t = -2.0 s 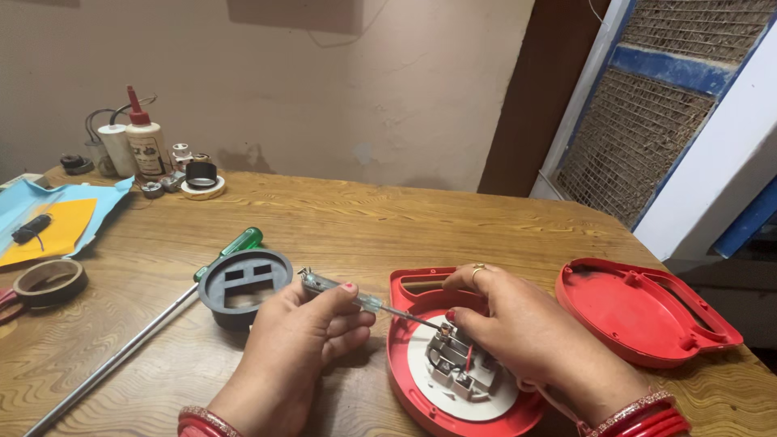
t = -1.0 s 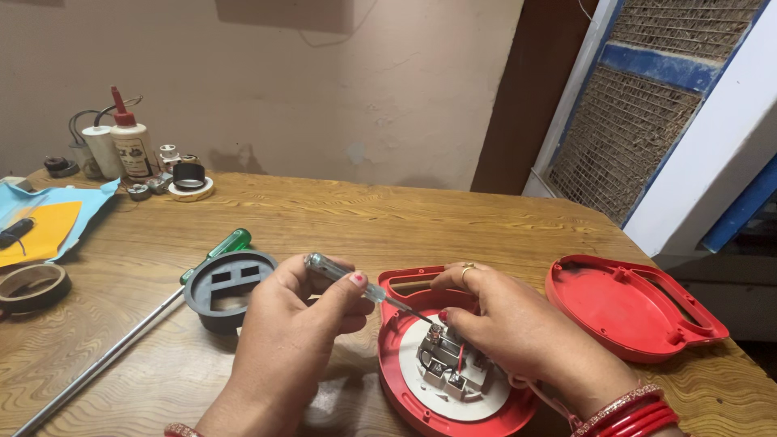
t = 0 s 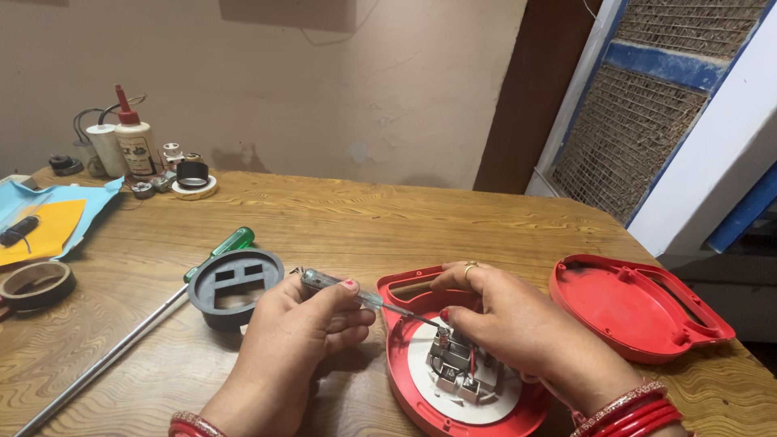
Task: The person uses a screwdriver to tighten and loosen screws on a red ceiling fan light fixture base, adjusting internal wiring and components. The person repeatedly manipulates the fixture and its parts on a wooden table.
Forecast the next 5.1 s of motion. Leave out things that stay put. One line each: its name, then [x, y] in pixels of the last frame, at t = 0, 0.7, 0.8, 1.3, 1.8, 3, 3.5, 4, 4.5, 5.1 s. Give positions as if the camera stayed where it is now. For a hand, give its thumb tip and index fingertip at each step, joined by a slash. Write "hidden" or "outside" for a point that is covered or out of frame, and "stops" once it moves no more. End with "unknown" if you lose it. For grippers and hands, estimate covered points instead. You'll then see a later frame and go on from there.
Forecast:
small clear-handled tester screwdriver: [370, 300] [358, 283] [354, 279] [362, 273] [311, 268] [319, 289] [320, 284] [337, 289] [326, 295] [319, 305]
red round fixture base with white socket plate: [461, 363] [462, 366] [462, 367] [459, 362] [426, 353] [418, 384] [406, 368] [399, 357] [394, 357] [406, 350]
left hand: [347, 277]/[348, 294] [338, 262]/[340, 274] [336, 257]/[339, 270] [342, 261]/[342, 261] [285, 255]/[282, 251] [298, 277]/[295, 277] [298, 275]/[293, 269] [311, 276]/[312, 274] [300, 288]/[304, 281] [292, 288]/[294, 286]
right hand: [441, 311]/[426, 284] [443, 308]/[434, 286] [444, 306]/[440, 282] [461, 302]/[481, 259] [388, 400]/[471, 287] outside/[468, 321] outside/[439, 294] [454, 435]/[422, 292] [436, 422]/[428, 283] [428, 373]/[435, 278]

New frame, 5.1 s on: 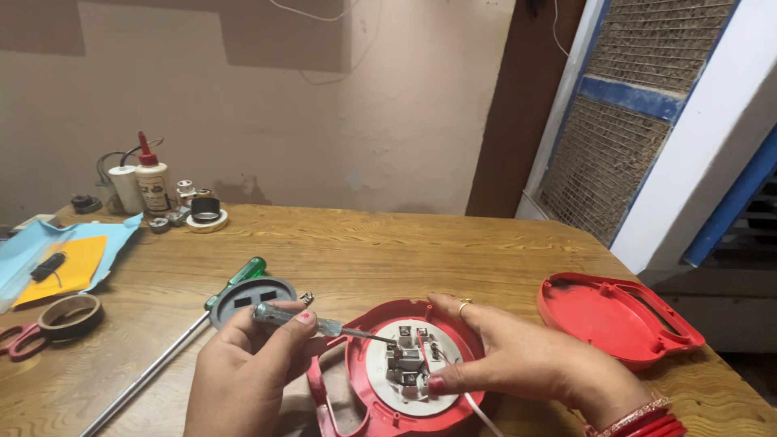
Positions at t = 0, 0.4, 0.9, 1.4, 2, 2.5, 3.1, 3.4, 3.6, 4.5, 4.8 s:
small clear-handled tester screwdriver: [327, 327] [322, 332] [333, 336] [327, 332] [333, 328] [329, 323] [334, 322] [334, 319] [338, 314] [326, 311] [325, 312]
left hand: [302, 311]/[303, 309] [306, 317]/[302, 315] [315, 319]/[311, 318] [305, 318]/[305, 312] [319, 313]/[313, 310] [316, 311]/[310, 309] [321, 315]/[316, 310] [314, 311]/[315, 302] [321, 304]/[318, 305] [305, 287]/[305, 306] [305, 292]/[308, 305]
right hand: [429, 386]/[433, 297] [417, 395]/[415, 300] [423, 408]/[416, 315] [424, 400]/[416, 311] [422, 359]/[417, 315] [422, 349]/[420, 325] [408, 338]/[412, 318] [416, 335]/[421, 325] [409, 337]/[414, 319] [415, 346]/[419, 327] [402, 343]/[410, 321]

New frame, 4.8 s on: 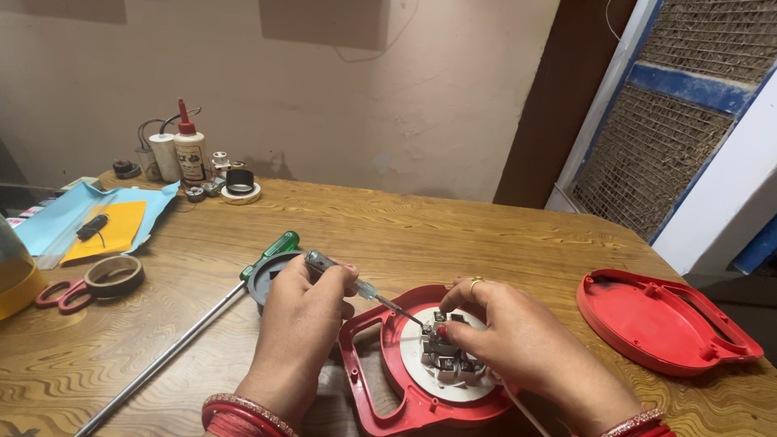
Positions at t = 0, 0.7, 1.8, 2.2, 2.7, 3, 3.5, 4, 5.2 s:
small clear-handled tester screwdriver: [364, 289] [367, 279] [399, 261] [479, 247] [482, 266] [477, 269] stops
left hand: [346, 268]/[348, 281] [348, 258]/[345, 274] [402, 250]/[400, 254] [396, 278]/[381, 267] [397, 292]/[386, 278] [396, 296]/[386, 283] [396, 298]/[388, 286] stops
right hand: [439, 326]/[446, 306] [437, 326]/[443, 304] [413, 286]/[393, 264] [483, 250]/[481, 233] [486, 261]/[486, 246] [479, 264]/[479, 253] stops

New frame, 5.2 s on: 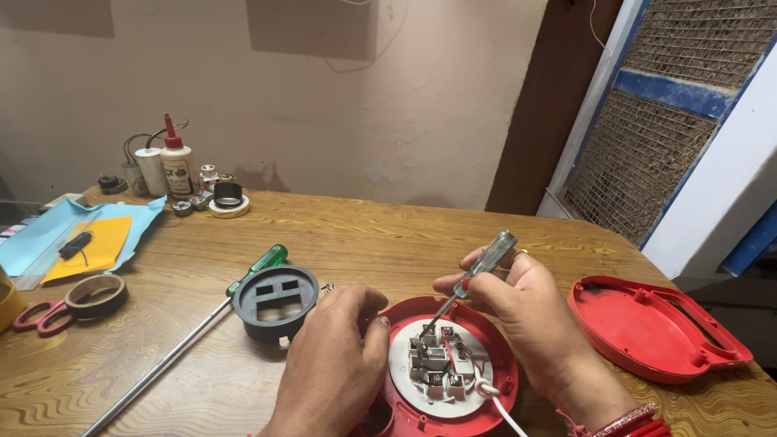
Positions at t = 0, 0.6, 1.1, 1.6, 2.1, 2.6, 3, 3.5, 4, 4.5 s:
small clear-handled tester screwdriver: [465, 283] [463, 285] [460, 284] [462, 284] [464, 285] [464, 292] [464, 293] [465, 291] [465, 290] [473, 264]
left hand: [384, 315]/[378, 305] [384, 315]/[378, 304] [385, 315]/[379, 305] [386, 313]/[379, 303] [385, 316]/[377, 304] [385, 317]/[377, 304] [385, 319]/[379, 305] [385, 320]/[380, 305] [385, 321]/[380, 307] [378, 301]/[373, 286]
right hand: [470, 274]/[468, 264] [470, 275]/[466, 266] [464, 275]/[463, 264] [468, 278]/[464, 264] [470, 280]/[467, 268] [474, 283]/[468, 274] [472, 280]/[468, 276] [478, 280]/[469, 273] [478, 273]/[470, 269] [484, 261]/[470, 243]

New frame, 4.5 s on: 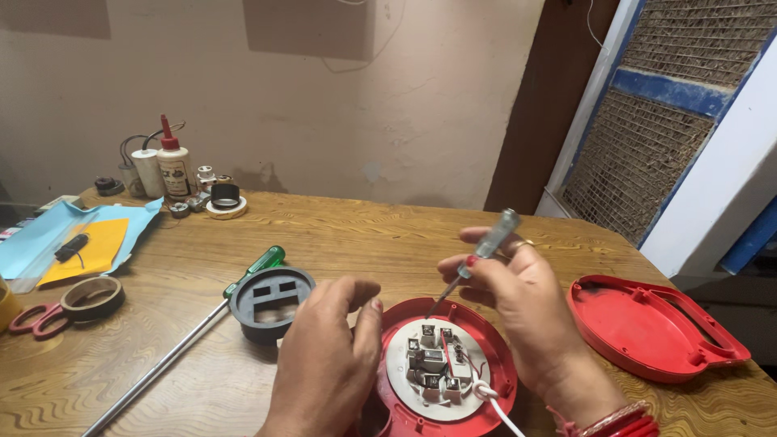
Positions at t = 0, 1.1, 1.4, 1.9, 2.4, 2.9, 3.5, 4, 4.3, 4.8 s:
small clear-handled tester screwdriver: [470, 263] [368, 311] [367, 313] [370, 322] [370, 327] [372, 328] [374, 353] [381, 386] [383, 383] [370, 369]
left hand: [374, 302]/[370, 286] [355, 290]/[333, 289] [355, 301]/[335, 297] [362, 308]/[340, 305] [362, 314]/[338, 319] [364, 314]/[340, 319] [387, 361]/[342, 356] [384, 410]/[363, 371] [395, 426]/[372, 382] [378, 398]/[362, 353]
right hand: [480, 260]/[467, 242] [430, 307]/[422, 300] [427, 320]/[420, 316] [433, 321]/[427, 316] [431, 322]/[424, 320] [432, 324]/[426, 321] stops

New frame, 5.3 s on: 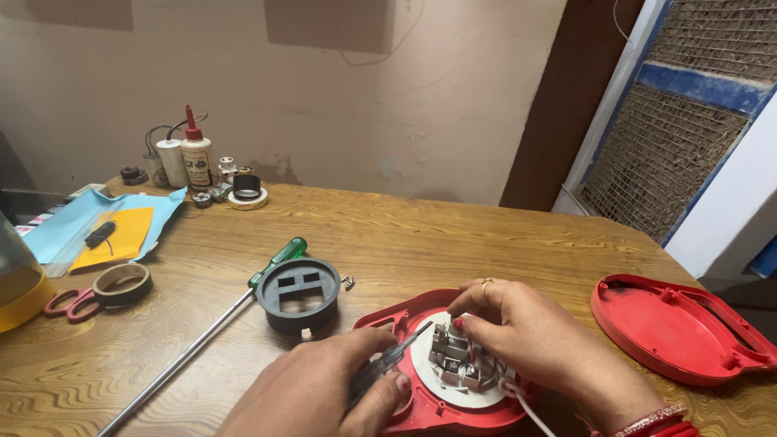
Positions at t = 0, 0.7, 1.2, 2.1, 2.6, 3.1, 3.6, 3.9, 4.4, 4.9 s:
small clear-handled tester screwdriver: [392, 357] [404, 367] [409, 367] [392, 335] [384, 283] [481, 262] [538, 265] [533, 274] [535, 280] [527, 282]
small metal terminal clip: hidden hidden hidden [437, 305] [437, 305] [437, 305] [437, 305] [437, 305] [432, 301] [453, 271]
left hand: [400, 380]/[389, 337] [412, 390]/[398, 350] [417, 392]/[394, 354] [400, 357]/[384, 319] [396, 302]/[373, 265] [499, 301]/[459, 254] [436, 303]/[437, 284] [426, 305]/[446, 292] [419, 306]/[432, 292] [451, 288]/[449, 275]
right hand: [461, 321]/[449, 314] [456, 320]/[451, 317] [459, 321]/[448, 314] [460, 315]/[451, 308] [461, 269]/[454, 270] [492, 232]/[478, 248] [536, 230]/[522, 253] [528, 242]/[518, 261] [525, 245]/[517, 269] [517, 249]/[502, 266]

